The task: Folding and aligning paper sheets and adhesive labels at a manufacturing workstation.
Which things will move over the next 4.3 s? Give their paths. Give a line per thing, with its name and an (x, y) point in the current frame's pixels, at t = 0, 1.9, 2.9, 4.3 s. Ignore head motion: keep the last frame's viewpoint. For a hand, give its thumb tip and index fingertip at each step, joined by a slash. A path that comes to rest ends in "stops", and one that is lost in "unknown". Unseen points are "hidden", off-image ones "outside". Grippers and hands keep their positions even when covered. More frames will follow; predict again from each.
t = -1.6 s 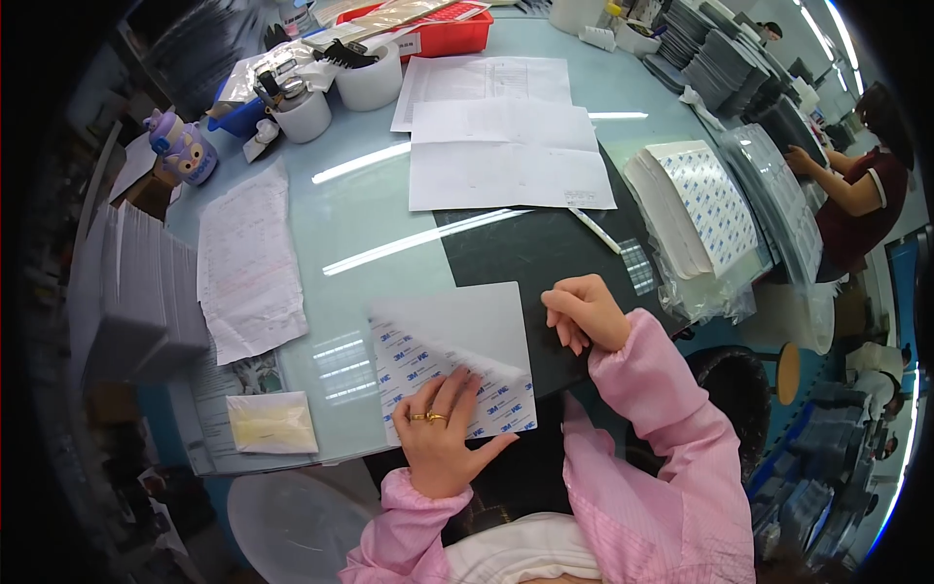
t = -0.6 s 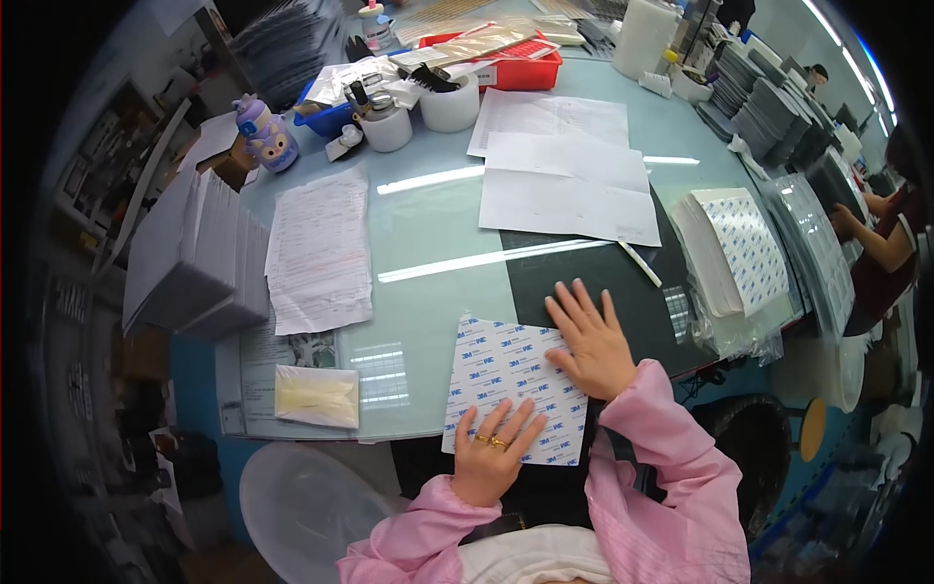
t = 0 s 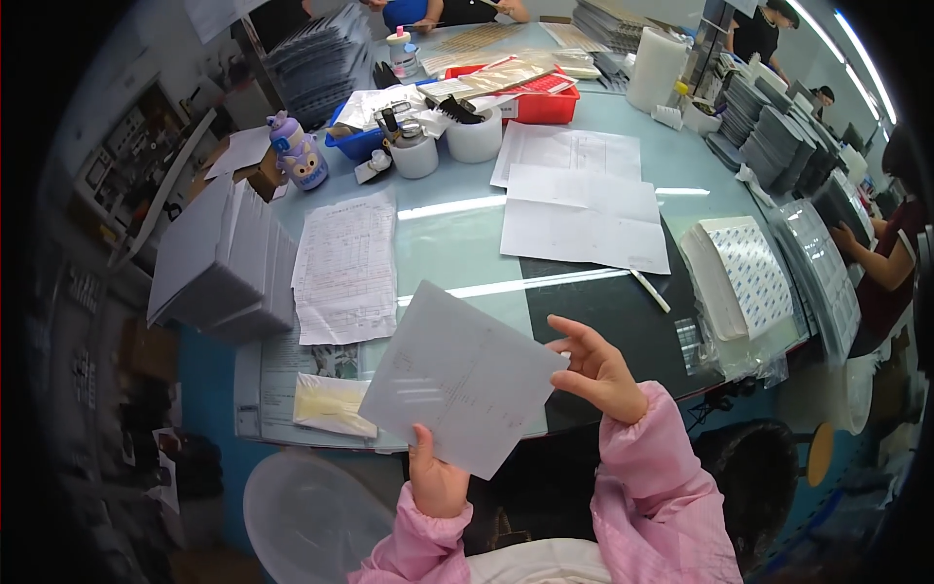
square translucent sheet with 3M adhesive backing: (461, 378) (509, 418) (509, 442) (518, 442)
left hand: (415, 425)/(430, 394) (467, 455)/(473, 439) (481, 479)/(481, 460) (486, 487)/(490, 472)
right hand: (557, 377)/(552, 319) (560, 356)/(548, 358) (515, 431)/(513, 423) (546, 356)/(544, 376)

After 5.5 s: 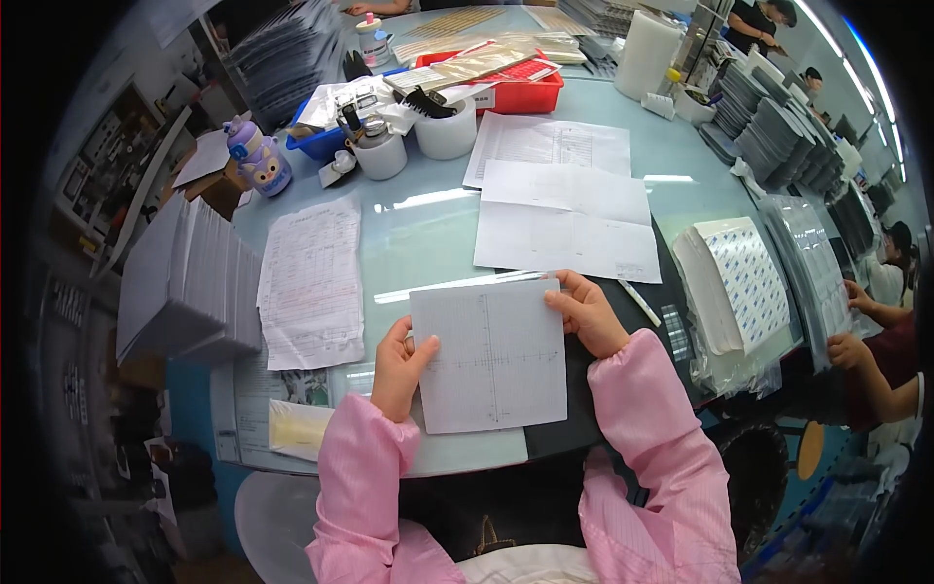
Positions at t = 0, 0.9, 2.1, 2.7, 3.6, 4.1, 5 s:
square translucent sheet with 3M adhesive backing: (489, 355) (477, 349) (467, 335) stops
left hand: (434, 339)/(430, 319) (420, 335)/(418, 316) (400, 324)/(402, 307) (395, 326)/(397, 306) (398, 317)/(405, 302) (392, 316)/(402, 301) (390, 319)/(403, 300)
right hand: (546, 291)/(539, 285) (580, 275)/(579, 256) (534, 318)/(527, 298) (558, 300)/(558, 272) (541, 315)/(533, 312) (539, 321)/(531, 315) (541, 324)/(534, 316)

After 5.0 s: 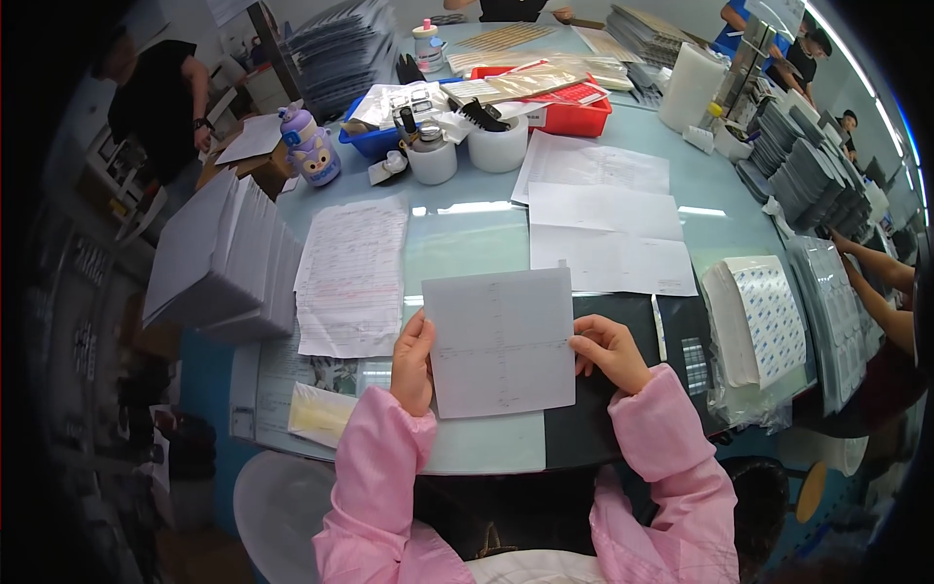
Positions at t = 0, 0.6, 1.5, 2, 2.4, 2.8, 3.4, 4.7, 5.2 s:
square translucent sheet with 3M adhesive backing: (501, 343) (497, 342) (510, 298) (513, 300) (512, 302) (511, 302) (513, 303) (482, 249) (482, 249)
creased white paper sheet: (609, 238) (614, 237) (614, 232) (616, 232) (616, 232) (616, 232) (625, 229) (630, 227) (618, 217)
left hand: (430, 320)/(444, 303) (431, 323)/(437, 309) (449, 275)/(455, 263) (451, 275)/(459, 263) (450, 276)/(457, 265) (449, 278)/(456, 268) (461, 281)/(458, 268) (451, 298)/(436, 258) unknown
right hand: (573, 341)/(567, 333) (598, 317)/(600, 286) (622, 306)/(618, 281) (615, 315)/(607, 315) (604, 306)/(605, 327) (600, 311)/(599, 314) (593, 309)/(600, 280) (595, 305)/(602, 276) (615, 264)/(613, 243)

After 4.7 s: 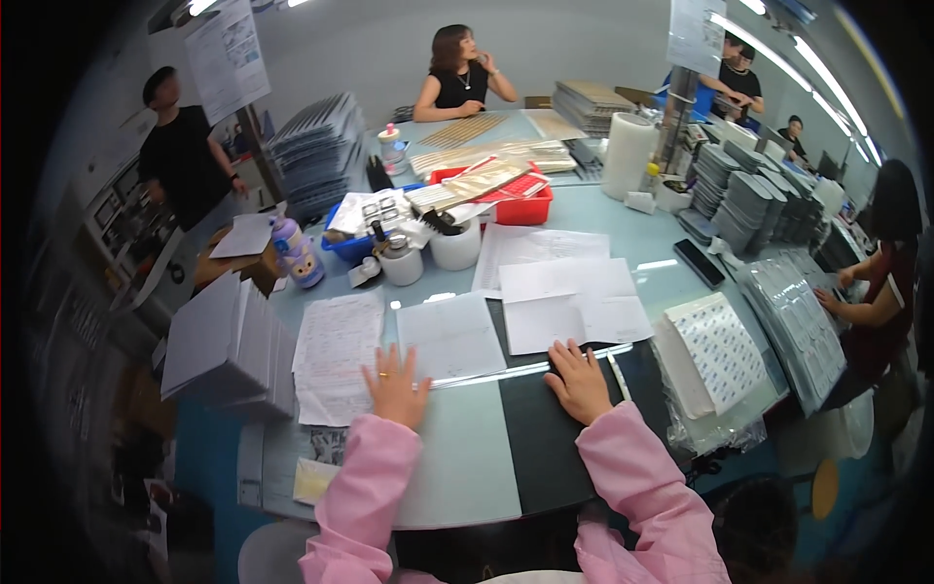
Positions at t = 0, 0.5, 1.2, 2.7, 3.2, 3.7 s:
creased white paper sheet: (574, 302) (564, 295) (568, 282) (608, 278) stops
right hand: (552, 374)/(555, 348) (567, 336)/(563, 318) (577, 314)/(571, 302) (709, 449)/(698, 463) (702, 452)/(686, 459) (702, 451)/(685, 460)

